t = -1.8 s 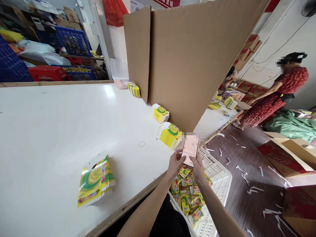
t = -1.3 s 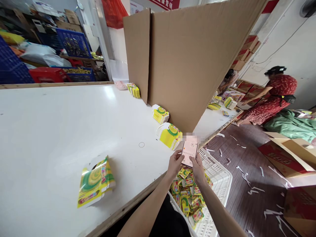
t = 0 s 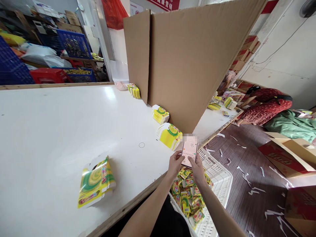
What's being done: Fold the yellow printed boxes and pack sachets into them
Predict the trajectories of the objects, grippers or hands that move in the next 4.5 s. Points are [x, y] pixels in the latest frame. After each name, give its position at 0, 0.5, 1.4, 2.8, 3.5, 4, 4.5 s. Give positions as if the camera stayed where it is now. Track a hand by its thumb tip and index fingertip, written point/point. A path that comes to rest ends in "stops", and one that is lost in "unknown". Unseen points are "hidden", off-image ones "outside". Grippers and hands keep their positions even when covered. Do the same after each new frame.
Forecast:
smartphone: [190, 151] [189, 152] [190, 152] [191, 152] [211, 136] [203, 129] [202, 132]
left hand: [187, 156]/[185, 152] [182, 152]/[184, 151] [184, 151]/[188, 155] [182, 150]/[185, 149] [180, 150]/[182, 150] [163, 185]/[170, 177] outside/[120, 210]
right hand: [189, 157]/[190, 150] [190, 158]/[191, 150] [193, 155]/[190, 153] [194, 154]/[192, 152] [220, 135]/[208, 133] [205, 131]/[208, 129] [202, 134]/[207, 132]

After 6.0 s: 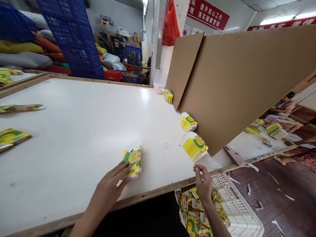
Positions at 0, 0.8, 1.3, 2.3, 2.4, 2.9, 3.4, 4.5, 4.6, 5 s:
yellow printed box: [132, 162] [130, 186] [123, 196] [133, 191] [134, 188] [134, 212] [134, 204] hidden hidden hidden
yellow printed box: hidden hidden [104, 170] [104, 170] [104, 170] [104, 170] [104, 170] [121, 165] [124, 166] [117, 188]
left hand: [132, 177]/[133, 167] [120, 180]/[130, 169] [116, 192]/[132, 178] [130, 186]/[132, 176] [131, 189]/[128, 174] [132, 212]/[130, 185] [135, 203]/[139, 183] [134, 182]/[135, 165] [133, 179]/[136, 166] [140, 194]/[148, 189]
right hand: [197, 168]/[195, 166] [141, 181]/[142, 178] [138, 187]/[134, 173] [138, 184]/[138, 190] [140, 184]/[140, 182] [143, 188]/[141, 189] [139, 196]/[139, 185] [182, 189]/[182, 182] [175, 187]/[174, 183] [152, 178]/[154, 176]

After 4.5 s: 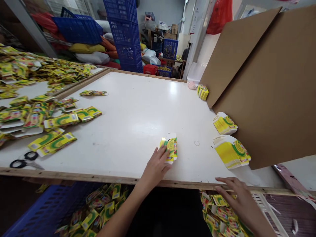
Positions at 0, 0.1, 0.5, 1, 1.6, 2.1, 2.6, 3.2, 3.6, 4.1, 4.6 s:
yellow printed box: [169, 148] [170, 150] [166, 166] [163, 191] [169, 187] [164, 210] [171, 194] [191, 183] [195, 188] hidden hidden
yellow printed box: hidden hidden [168, 153] [168, 153] [168, 153] [168, 153] [168, 153] [168, 153] [168, 153] [168, 147] [180, 159]
left hand: [171, 165]/[172, 151] [169, 163]/[172, 152] [177, 178]/[183, 175] [172, 190]/[185, 171] [181, 185]/[186, 183] [191, 215]/[190, 178] [184, 201]/[186, 175] [187, 191]/[190, 174] [186, 191]/[186, 173] [168, 159]/[171, 153] [174, 178]/[184, 174]
right hand: [217, 188]/[215, 181] [209, 183]/[206, 179] [188, 167]/[187, 166] [188, 190]/[191, 183] [187, 192]/[191, 189] unknown

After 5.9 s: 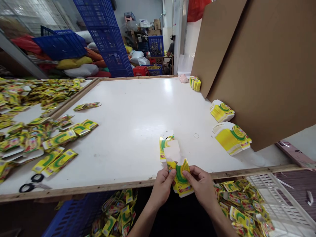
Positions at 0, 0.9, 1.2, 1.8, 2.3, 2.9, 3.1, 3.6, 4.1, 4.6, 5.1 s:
yellow printed box: [181, 175] [186, 184] [186, 182] [184, 180] [233, 202] hidden hidden hidden hidden hidden hidden
yellow printed box: [165, 146] [165, 146] [165, 146] [165, 146] [165, 146] [187, 159] [182, 173] [179, 177] [180, 174] [182, 186] [182, 181]
left hand: [178, 169]/[181, 165] [183, 186]/[178, 160] [183, 181]/[182, 166] [183, 178]/[183, 163] [178, 171]/[182, 158] [182, 187]/[192, 182] [174, 173]/[177, 159] [176, 178]/[184, 167] [176, 172]/[168, 154] [180, 186]/[175, 160] [180, 181]/[182, 164]
right hand: [183, 171]/[183, 176] [193, 168]/[188, 162] [193, 171]/[186, 166] [188, 172]/[187, 162] [214, 179]/[214, 178] [193, 163]/[189, 165] [190, 172]/[190, 171] [182, 179]/[178, 175] [183, 172]/[183, 166] [189, 172]/[187, 165] [185, 176]/[183, 166]

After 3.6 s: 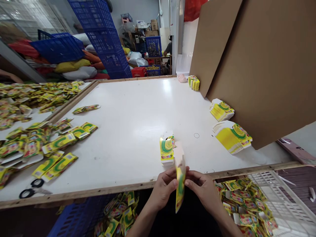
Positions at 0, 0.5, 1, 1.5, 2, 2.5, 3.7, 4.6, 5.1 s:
yellow printed box: [180, 179] [181, 176] [184, 188] [183, 182] [185, 183] hidden hidden hidden hidden
yellow printed box: [167, 149] [167, 149] [167, 149] [167, 149] [167, 149] [167, 149] [181, 178] [185, 186] [186, 187]
left hand: [177, 179]/[185, 168] [177, 173]/[168, 155] [182, 188]/[176, 161] [181, 182]/[183, 165] [182, 181]/[182, 165] [179, 170]/[180, 156] [175, 186]/[188, 167] [181, 185]/[181, 168] [183, 189]/[181, 166]
right hand: [183, 180]/[180, 176] [185, 173]/[184, 166] [191, 172]/[188, 166] [187, 177]/[185, 166] [192, 172]/[187, 166] [218, 179]/[217, 180] [189, 173]/[187, 172] [191, 176]/[186, 173] [191, 172]/[187, 160]

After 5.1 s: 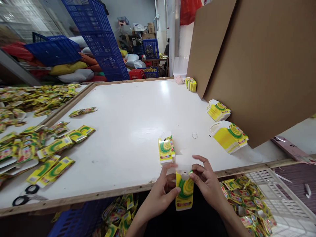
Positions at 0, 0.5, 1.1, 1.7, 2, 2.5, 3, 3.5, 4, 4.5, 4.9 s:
yellow printed box: [166, 149] [166, 149] [166, 149] [166, 148] [168, 146] [177, 179] [176, 175] [183, 197] [181, 185] [182, 184] [184, 187]
left hand: [182, 189]/[179, 166] [184, 185]/[184, 166] [184, 184]/[183, 165] [171, 164]/[171, 149] [165, 163]/[172, 160] [172, 181]/[186, 168] [177, 172]/[180, 165] [182, 194]/[179, 181] [179, 182]/[181, 168] [180, 181]/[181, 165] [183, 182]/[182, 169]
right hand: [190, 173]/[186, 161] [188, 176]/[184, 168] [191, 171]/[187, 163] [217, 184]/[216, 180] [193, 166]/[189, 173] [186, 177]/[187, 176] [182, 176]/[183, 181] [187, 178]/[185, 186] [192, 174]/[183, 171] [184, 176]/[182, 165] [189, 169]/[182, 166]

